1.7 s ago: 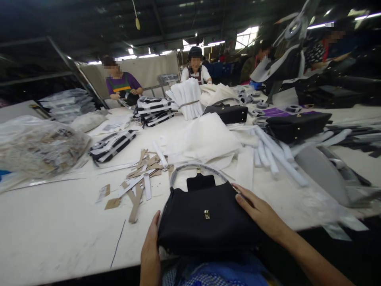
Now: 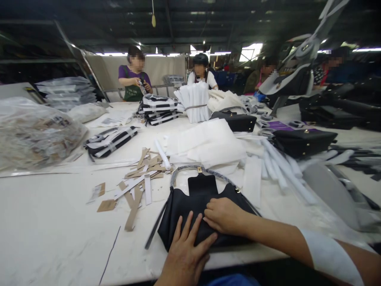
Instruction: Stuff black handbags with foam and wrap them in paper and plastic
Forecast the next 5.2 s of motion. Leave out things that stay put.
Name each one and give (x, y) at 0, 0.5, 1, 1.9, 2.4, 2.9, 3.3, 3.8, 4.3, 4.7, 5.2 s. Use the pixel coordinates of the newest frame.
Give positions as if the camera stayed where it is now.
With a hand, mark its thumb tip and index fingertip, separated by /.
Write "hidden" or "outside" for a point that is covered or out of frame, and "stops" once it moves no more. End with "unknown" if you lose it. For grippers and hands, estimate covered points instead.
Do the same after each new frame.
black handbag with gold clasp: (205, 218) (209, 217) (208, 216) (207, 217) (209, 217) (211, 212) (208, 214) stops
thin white wrapping sheet: (213, 143) (213, 143) (208, 143) (208, 218) (215, 221) (218, 217) (210, 219) (210, 216) (208, 216) (207, 213) (206, 213)
left hand: (200, 251)/(218, 235) (208, 251)/(216, 234) (204, 236)/(214, 231) (205, 257)/(211, 236) (205, 257)/(213, 237) (212, 238)/(214, 217) (205, 233)/(207, 214) (205, 231)/(208, 214) (204, 232)/(208, 217) stops
right hand: (206, 220)/(210, 221) (196, 156)/(193, 152) (197, 139)/(191, 134) (228, 241)/(205, 224) (228, 240)/(208, 226) (225, 240)/(212, 226) (226, 225)/(211, 214) (226, 224)/(210, 220) (229, 228)/(209, 216) (231, 234)/(207, 224) (229, 228)/(208, 220)

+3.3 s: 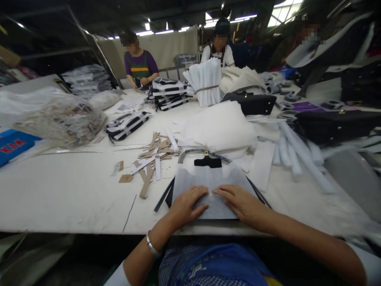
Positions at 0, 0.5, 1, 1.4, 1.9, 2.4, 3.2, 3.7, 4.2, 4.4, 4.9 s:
right hand: (226, 201)/(213, 191) (227, 201)/(212, 196) (230, 204)/(211, 193) (231, 209)/(209, 199) (229, 203)/(210, 195) (228, 205)/(210, 199) (231, 209)/(211, 198) (229, 210)/(211, 199) (231, 208)/(211, 195) (232, 210)/(211, 198) (229, 204)/(212, 193)

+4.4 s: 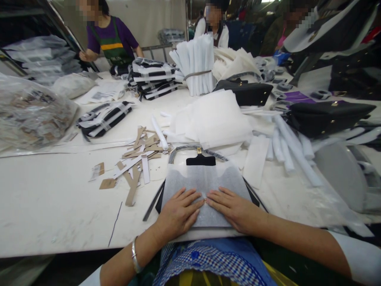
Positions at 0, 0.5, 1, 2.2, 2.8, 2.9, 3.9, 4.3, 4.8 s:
black handbag with gold clasp: (203, 195) (205, 196) (204, 193) (204, 177) (205, 186) (205, 187) (208, 193) (206, 197) (204, 199)
thin white wrapping sheet: (204, 196) (206, 196) (205, 194) (204, 180) (205, 189) (205, 190) (211, 198) (210, 199) (207, 205)
left hand: (197, 212)/(206, 202) (197, 211)/(204, 195) (197, 208)/(202, 192) (191, 176)/(191, 174) (192, 178)/(194, 170) (193, 179)/(196, 171) (208, 211)/(208, 185) (209, 211)/(207, 186) (208, 211)/(205, 191)
right hand: (227, 214)/(206, 202) (224, 207)/(207, 197) (223, 208)/(209, 191) (223, 174)/(217, 172) (214, 174)/(206, 166) (214, 176)/(205, 167) (203, 158)/(203, 154) (202, 168)/(196, 163) (211, 197)/(200, 194)

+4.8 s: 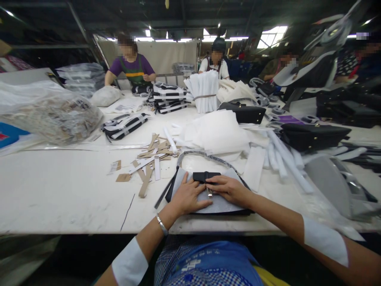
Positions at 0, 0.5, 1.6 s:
left hand: (212, 203)/(209, 187) (206, 204)/(211, 198) (205, 210)/(215, 204)
right hand: (214, 191)/(206, 188) (216, 194)/(206, 191) (207, 195)/(208, 194)

